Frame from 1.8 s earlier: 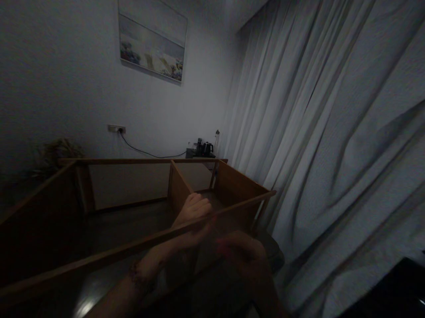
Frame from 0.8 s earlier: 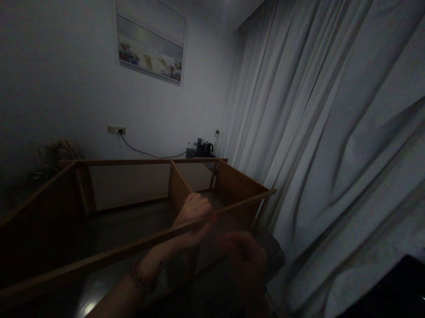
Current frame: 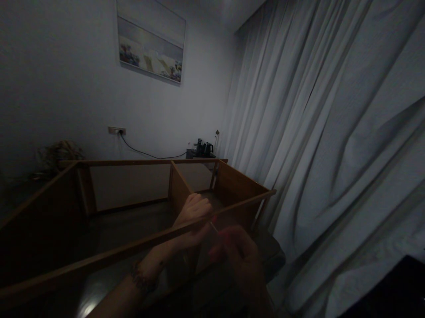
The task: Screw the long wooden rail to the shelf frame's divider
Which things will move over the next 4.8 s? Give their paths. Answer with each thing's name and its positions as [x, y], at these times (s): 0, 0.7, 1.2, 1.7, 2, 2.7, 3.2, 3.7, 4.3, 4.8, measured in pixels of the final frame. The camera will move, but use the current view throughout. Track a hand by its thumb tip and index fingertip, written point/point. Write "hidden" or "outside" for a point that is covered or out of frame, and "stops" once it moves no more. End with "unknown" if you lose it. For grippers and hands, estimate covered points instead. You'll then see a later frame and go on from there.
right hand: [226, 233]/[218, 237] [207, 252]/[213, 252] [228, 231]/[222, 223] [226, 234]/[218, 217] [221, 245]/[215, 238] [231, 230]/[224, 220] [225, 236]/[228, 255] [226, 242]/[222, 231] [233, 229]/[232, 218] [227, 239]/[226, 228]

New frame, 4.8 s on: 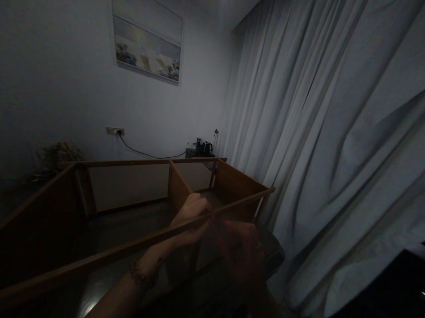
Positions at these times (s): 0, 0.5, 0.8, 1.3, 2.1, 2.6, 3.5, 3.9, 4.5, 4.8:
right hand: [225, 236]/[224, 226] [221, 230]/[216, 223] [218, 245]/[214, 242] [224, 224]/[219, 215] [220, 228]/[214, 224] [223, 234]/[220, 238] [224, 227]/[221, 250] [225, 229]/[217, 251] [223, 228]/[217, 240] [221, 228]/[217, 240]

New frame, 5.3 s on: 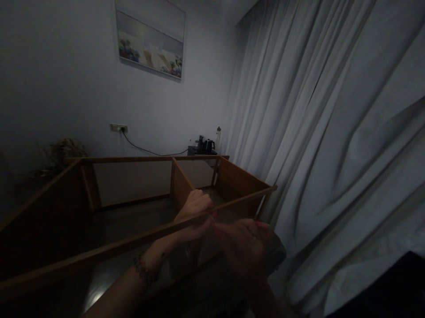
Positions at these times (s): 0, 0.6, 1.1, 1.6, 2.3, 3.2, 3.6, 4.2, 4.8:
right hand: [221, 229]/[216, 228] [223, 226]/[206, 236] [230, 230]/[220, 224] [225, 233]/[215, 230] [223, 231]/[218, 222] [221, 228]/[219, 249] [221, 230]/[220, 238] [222, 228]/[219, 240] [215, 238]/[204, 235]

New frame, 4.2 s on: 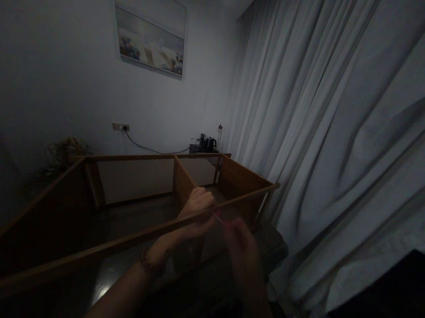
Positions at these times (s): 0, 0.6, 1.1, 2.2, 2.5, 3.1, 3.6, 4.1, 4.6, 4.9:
right hand: [225, 225]/[222, 237] [218, 234]/[207, 232] [224, 233]/[222, 229] [232, 224]/[218, 235] [223, 233]/[209, 232] [225, 232]/[221, 223] [238, 221]/[224, 235] [224, 230]/[214, 225] [232, 224]/[223, 230] [220, 235]/[218, 234]

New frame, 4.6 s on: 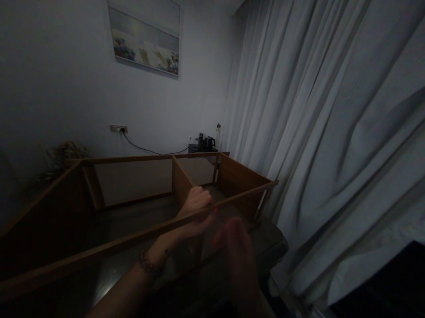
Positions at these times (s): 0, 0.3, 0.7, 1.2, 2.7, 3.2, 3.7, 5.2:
right hand: [230, 222]/[222, 228] [219, 233]/[216, 232] [224, 234]/[221, 227] [233, 231]/[223, 222] [219, 231]/[207, 217] [221, 232]/[216, 219] [223, 229]/[217, 223] [226, 230]/[223, 216]

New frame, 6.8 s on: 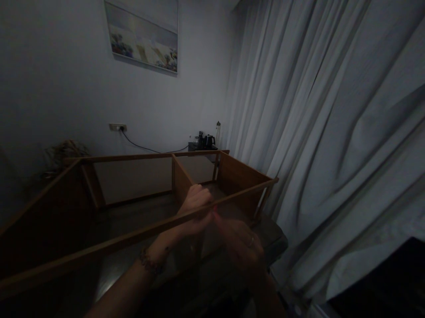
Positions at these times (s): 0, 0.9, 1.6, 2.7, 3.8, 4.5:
right hand: [227, 235]/[221, 221] [223, 241]/[215, 218] [221, 237]/[213, 223] [225, 227]/[215, 231] [227, 230]/[222, 221] [223, 223]/[217, 228]

